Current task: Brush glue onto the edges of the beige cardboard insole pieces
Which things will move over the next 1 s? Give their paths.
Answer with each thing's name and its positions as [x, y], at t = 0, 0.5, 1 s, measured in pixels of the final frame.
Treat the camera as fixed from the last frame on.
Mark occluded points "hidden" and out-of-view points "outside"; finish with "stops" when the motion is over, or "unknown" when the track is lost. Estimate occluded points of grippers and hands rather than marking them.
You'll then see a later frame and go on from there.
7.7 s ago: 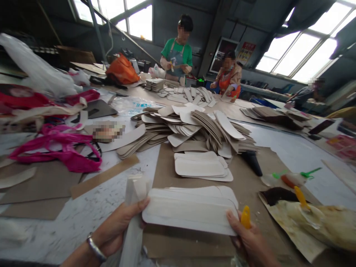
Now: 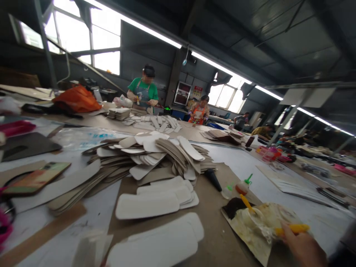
yellow-handled glue brush: [254, 225] [161, 249] [150, 245]

